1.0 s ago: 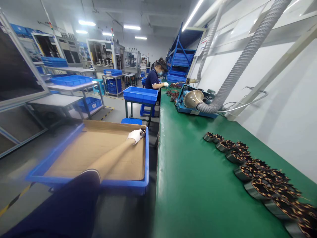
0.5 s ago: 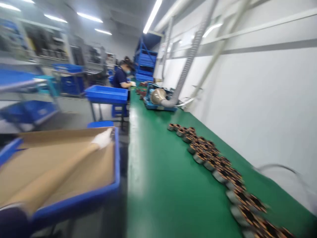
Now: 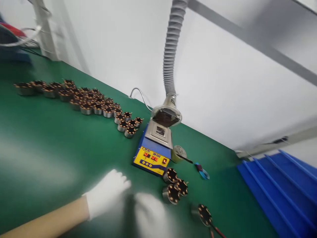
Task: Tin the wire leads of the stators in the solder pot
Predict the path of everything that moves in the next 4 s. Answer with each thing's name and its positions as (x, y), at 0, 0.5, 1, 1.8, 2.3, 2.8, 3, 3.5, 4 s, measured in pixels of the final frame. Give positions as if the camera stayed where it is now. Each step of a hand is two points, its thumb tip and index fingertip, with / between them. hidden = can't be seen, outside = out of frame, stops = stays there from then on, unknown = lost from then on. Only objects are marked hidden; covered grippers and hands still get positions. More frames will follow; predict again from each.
steel stator with copper windings: (171, 194) (147, 194) (134, 185) (139, 176) (143, 177) (142, 180) (140, 181) (139, 182) (136, 181)
left hand: (125, 188)/(127, 191) (135, 203)/(147, 196) (135, 194)/(138, 183) (136, 193)/(140, 173) (136, 196)/(139, 166) (137, 200)/(143, 177) (138, 181)/(139, 173) unknown
right hand: (137, 203)/(133, 203) (150, 204)/(152, 192) (141, 181)/(130, 177) (142, 176)/(132, 175) (147, 174)/(135, 174) (147, 176)/(134, 176) (145, 177)/(131, 181) (143, 180)/(130, 183) (128, 192)/(132, 178)

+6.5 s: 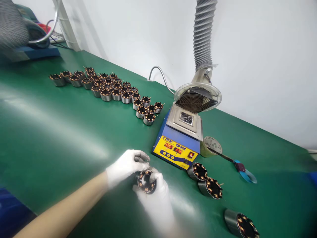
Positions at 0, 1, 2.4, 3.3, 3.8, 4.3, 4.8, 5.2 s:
steel stator with copper windings: (147, 182) (146, 182) (147, 181) (215, 114) (204, 110) (202, 109) (215, 108) (227, 106)
left hand: (150, 167)/(149, 161) (149, 167)/(147, 170) (141, 145)/(143, 157) (147, 176)/(148, 175) (146, 176)/(146, 175) (146, 178)/(146, 177) (147, 177)/(148, 176) (147, 175)/(149, 174)
right hand: (139, 185)/(147, 178) (140, 185)/(147, 178) (139, 187)/(152, 166) (207, 113)/(208, 107) (194, 110)/(198, 106) (193, 109)/(196, 105) unknown

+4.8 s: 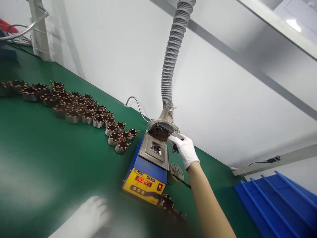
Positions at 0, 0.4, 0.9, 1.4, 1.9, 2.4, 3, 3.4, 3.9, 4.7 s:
steel stator with copper windings: (175, 141) (182, 141) (197, 174) (190, 171) (169, 147) (166, 144) (166, 145) (166, 145) (166, 146) (176, 147)
left hand: (110, 227)/(111, 225) (110, 223)/(113, 220) (107, 223)/(111, 221) (104, 224)/(111, 220) stops

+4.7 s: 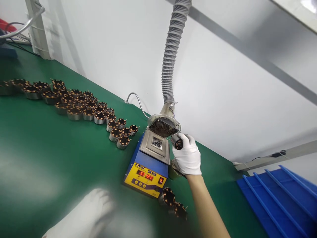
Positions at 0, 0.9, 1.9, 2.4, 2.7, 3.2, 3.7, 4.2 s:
steel stator with copper windings: (177, 141) hidden (184, 191) (183, 166) (175, 146) (172, 145) (184, 145) (196, 147)
left hand: (108, 215)/(113, 213) (109, 214)/(116, 209) (109, 211)/(112, 215) (107, 214)/(111, 217) (107, 215)/(113, 214) (107, 217)/(112, 215) (107, 216)/(113, 214) (114, 216)/(116, 219)

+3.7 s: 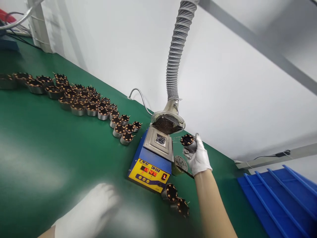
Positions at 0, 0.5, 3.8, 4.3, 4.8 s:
steel stator with copper windings: (189, 143) (203, 146) hidden hidden hidden
left hand: (113, 208)/(118, 207) (120, 209)/(122, 212) unknown
right hand: (196, 133)/(190, 138) (215, 143)/(202, 138) unknown

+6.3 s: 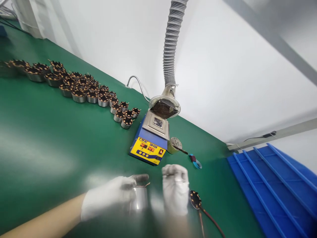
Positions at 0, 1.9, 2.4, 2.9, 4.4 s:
steel stator with copper windings: (139, 198) (139, 176) (135, 178) (131, 182) (126, 179)
left hand: (144, 195)/(146, 195) (136, 184)/(139, 163) (133, 157)/(133, 154) (123, 150)/(125, 145) (128, 164)/(129, 163)
right hand: (171, 172)/(170, 175) (146, 167)/(133, 167) (144, 167)/(131, 169) (122, 186)/(134, 170) (118, 186)/(133, 169)

